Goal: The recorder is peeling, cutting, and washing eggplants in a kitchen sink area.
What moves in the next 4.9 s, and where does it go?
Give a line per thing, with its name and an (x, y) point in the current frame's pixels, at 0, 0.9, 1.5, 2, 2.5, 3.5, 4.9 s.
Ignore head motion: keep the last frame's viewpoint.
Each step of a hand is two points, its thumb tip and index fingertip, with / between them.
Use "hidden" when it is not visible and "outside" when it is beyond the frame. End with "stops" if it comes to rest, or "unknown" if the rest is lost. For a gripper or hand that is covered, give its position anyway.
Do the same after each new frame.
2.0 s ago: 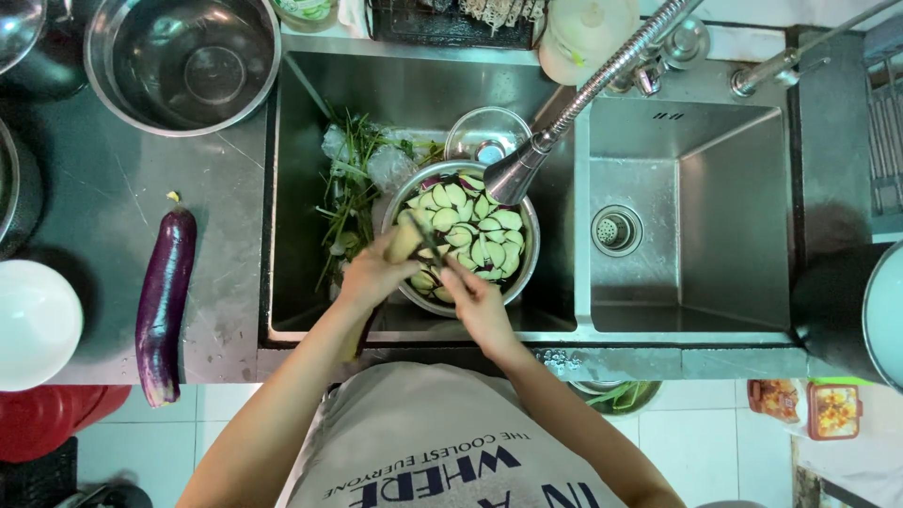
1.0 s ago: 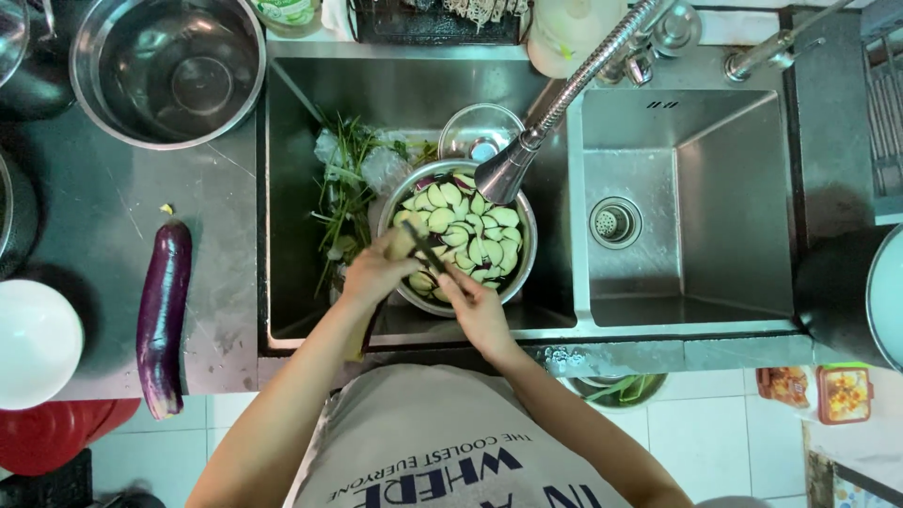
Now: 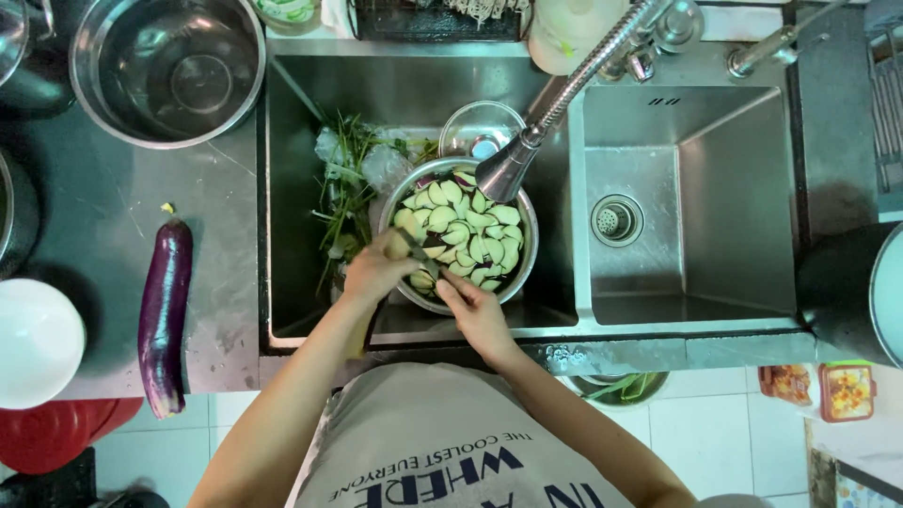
halved eggplant piece: (377, 288) (370, 289) (395, 299) (371, 296) (385, 297) (373, 292) (381, 295)
small dark knife: (427, 262) (422, 262) (447, 247) (424, 265) (437, 257) (431, 270) (424, 253)
left hand: (415, 263)/(387, 228) (413, 258)/(386, 227) (433, 283)/(426, 249) (416, 263)/(392, 236) (422, 281)/(405, 245) (417, 265)/(400, 237) (419, 276)/(415, 262)
right hand: (440, 287)/(439, 272) (437, 288)/(436, 270) (452, 246)/(451, 267) (439, 292)/(442, 273) (445, 263)/(444, 285) (443, 286)/(435, 292) (436, 272)/(437, 256)

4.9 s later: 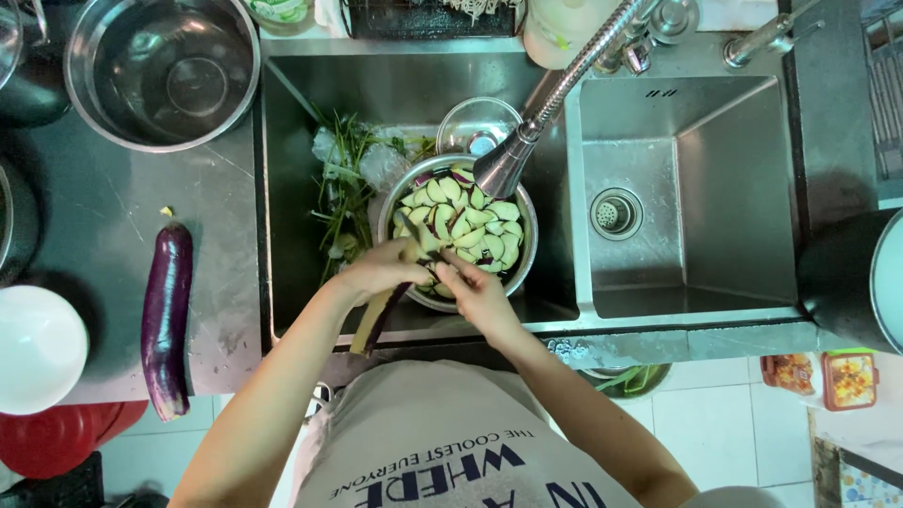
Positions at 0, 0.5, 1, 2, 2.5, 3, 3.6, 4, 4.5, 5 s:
halved eggplant piece: (387, 294) (390, 282) (388, 290) (384, 287) (385, 279) (402, 288) (394, 281) (410, 299) (389, 288) (400, 286)
small dark knife: (429, 251) (461, 248) (430, 260) (436, 265) (429, 255) (453, 246) (431, 254) (452, 241) (428, 263) (439, 253)
left hand: (424, 274)/(420, 261) (443, 263)/(418, 235) (425, 259)/(391, 218) (426, 268)/(413, 226) (423, 264)/(412, 232) (435, 278)/(430, 247) (426, 266)/(411, 235) (438, 298)/(452, 263) (421, 266)/(408, 255) (424, 280)/(423, 263)
right hand: (441, 270)/(442, 255) (461, 251)/(473, 225) (441, 284)/(449, 254) (444, 281)/(453, 254) (442, 275)/(439, 261) (460, 248)/(453, 252) (441, 266)/(437, 255) (457, 244)/(446, 244) (437, 284)/(444, 260) (441, 259)/(435, 248)

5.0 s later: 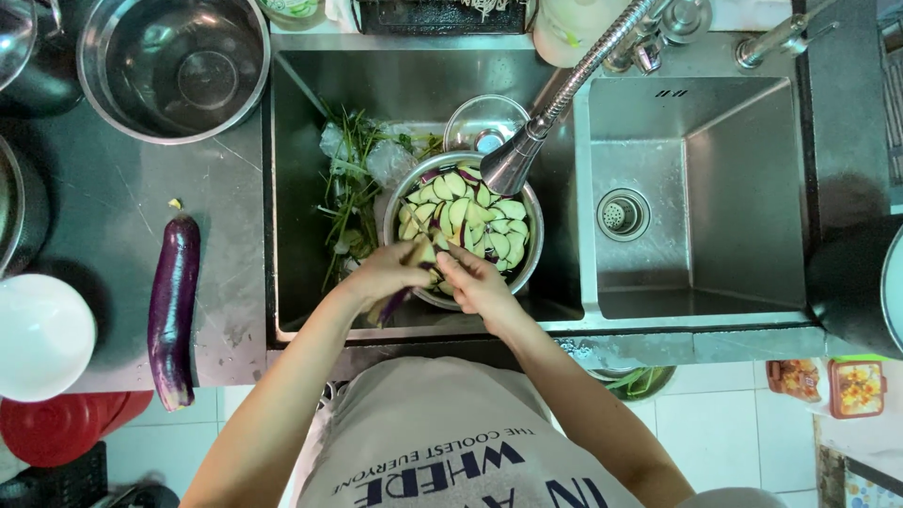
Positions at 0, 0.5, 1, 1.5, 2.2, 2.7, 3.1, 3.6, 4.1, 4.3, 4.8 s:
halved eggplant piece: (401, 284) (388, 279) (391, 280) (399, 299) (390, 282) (402, 282) (397, 291) (395, 265) (391, 272) (401, 273) (403, 287)
small dark knife: (440, 251) (426, 263) (429, 254) (442, 255) (425, 258) (433, 251) (432, 243) (453, 258) (423, 259) (426, 246) (438, 254)
left hand: (425, 279)/(424, 262) (421, 257)/(406, 235) (422, 264)/(417, 246) (418, 302)/(432, 272) (423, 258)/(413, 243) (426, 263)/(419, 261) (422, 281)/(432, 265) (421, 264)/(413, 245) (415, 256)/(402, 246) (425, 264)/(418, 244) (426, 274)/(429, 265)
right hand: (442, 257)/(436, 247) (439, 291)/(449, 262) (439, 273)/(440, 256) (450, 258)/(438, 248) (436, 280)/(442, 256) (444, 266)/(444, 246) (449, 255)/(446, 272) (452, 260)/(452, 243) (437, 282)/(436, 261) (441, 265)/(436, 248) (445, 265)/(436, 249)

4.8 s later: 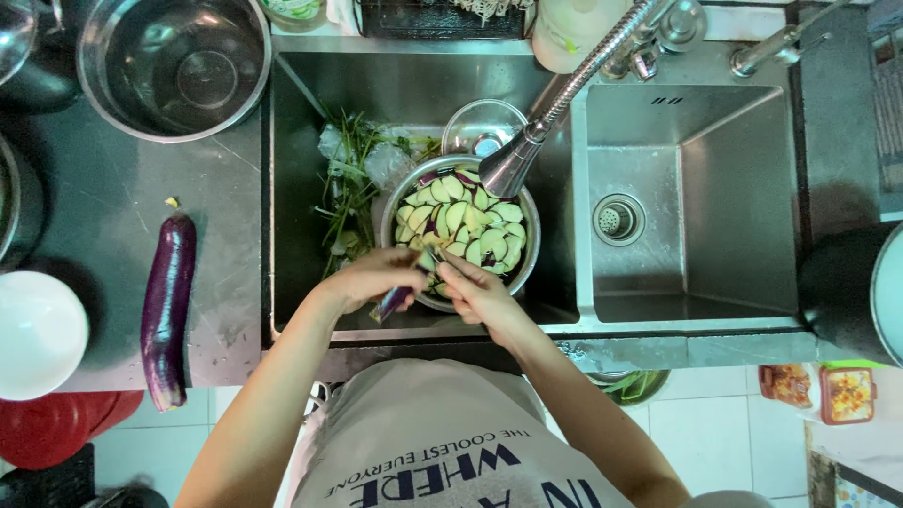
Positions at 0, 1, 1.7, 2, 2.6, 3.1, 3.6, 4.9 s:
halved eggplant piece: (402, 289) (392, 265) (391, 274) (402, 272) (391, 270) (394, 264) stops
left hand: (425, 277)/(428, 267) (405, 251)/(403, 244) (413, 262)/(407, 241) (426, 271)/(423, 264) (410, 261)/(404, 242) (410, 250)/(409, 241) (418, 265)/(413, 253) (413, 256)/(404, 241)
right hand: (444, 267)/(435, 252) (447, 280)/(440, 263) (438, 290)/(443, 268) (446, 273)/(439, 262) (441, 289)/(441, 267) (445, 279)/(440, 267) (446, 277)/(458, 256) (441, 286)/(449, 262)

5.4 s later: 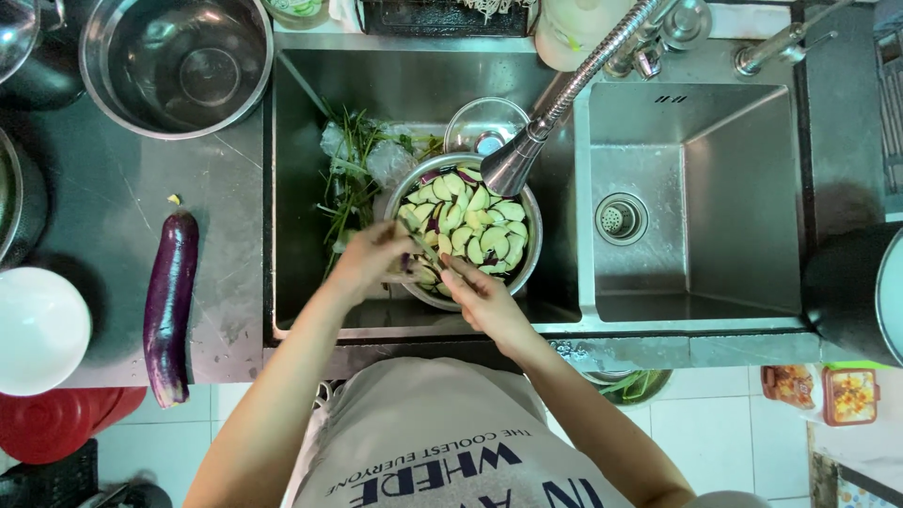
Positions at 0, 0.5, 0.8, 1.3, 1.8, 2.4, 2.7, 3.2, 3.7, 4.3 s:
halved eggplant piece: (404, 261) (409, 248) (393, 257) (420, 248) (402, 256) (406, 250) (422, 282) (396, 253) (415, 250) (425, 262)
small dark knife: (435, 258) (452, 258) (429, 267) (444, 271) (438, 268) (435, 257) (440, 243) (431, 266) (439, 268) (454, 247)
left hand: (415, 247)/(416, 243) (428, 263)/(419, 240) (411, 261)/(403, 241) (421, 259)/(420, 248) (417, 260)/(412, 249) (418, 247)/(409, 235) (441, 275)/(440, 272) (415, 262)/(413, 252) (411, 250)/(409, 242) (428, 275)/(436, 267)
right hand: (447, 275)/(439, 261) (457, 266)/(452, 255) (445, 290)/(445, 271) (460, 275)/(446, 267) (447, 289)/(455, 266) (454, 277)/(449, 266) (456, 252)/(461, 274) (445, 292)/(458, 262) (448, 279)/(446, 270) (458, 243)/(456, 244)

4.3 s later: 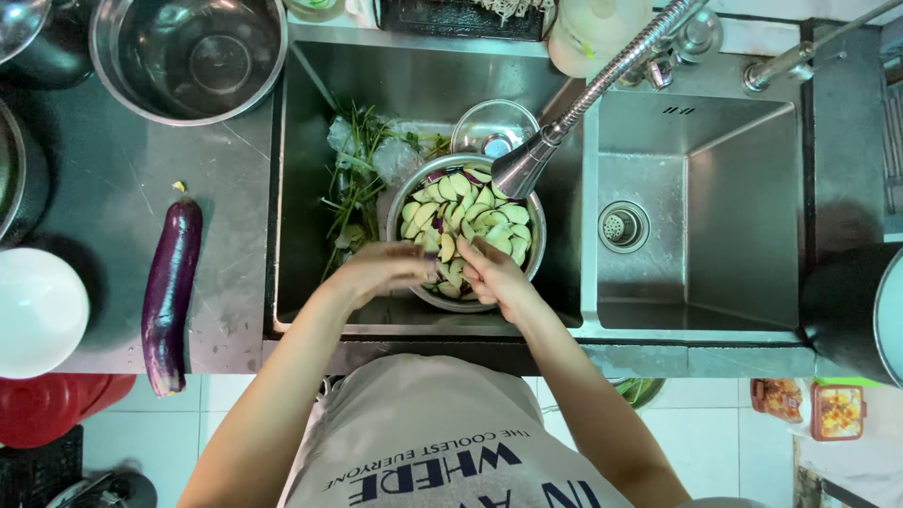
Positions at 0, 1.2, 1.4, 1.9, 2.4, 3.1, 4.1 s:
halved eggplant piece: (427, 260) (420, 242) (398, 245) (418, 243) (420, 246) (433, 257) (407, 250)
small dark knife: (457, 246) (461, 257) (432, 264) (443, 264) (446, 270) (446, 262) (428, 256)
left hand: (430, 272)/(439, 264) (432, 254)/(424, 232) (414, 252)/(405, 231) (415, 246)/(406, 232) (429, 254)/(423, 241) (428, 264)/(424, 251) (423, 260)/(414, 246)
right hand: (462, 241)/(459, 242) (465, 261)/(455, 250) (447, 287)/(449, 265) (456, 275)/(448, 265) (454, 279)/(454, 267) (459, 271)/(452, 264) (443, 276)/(453, 249)

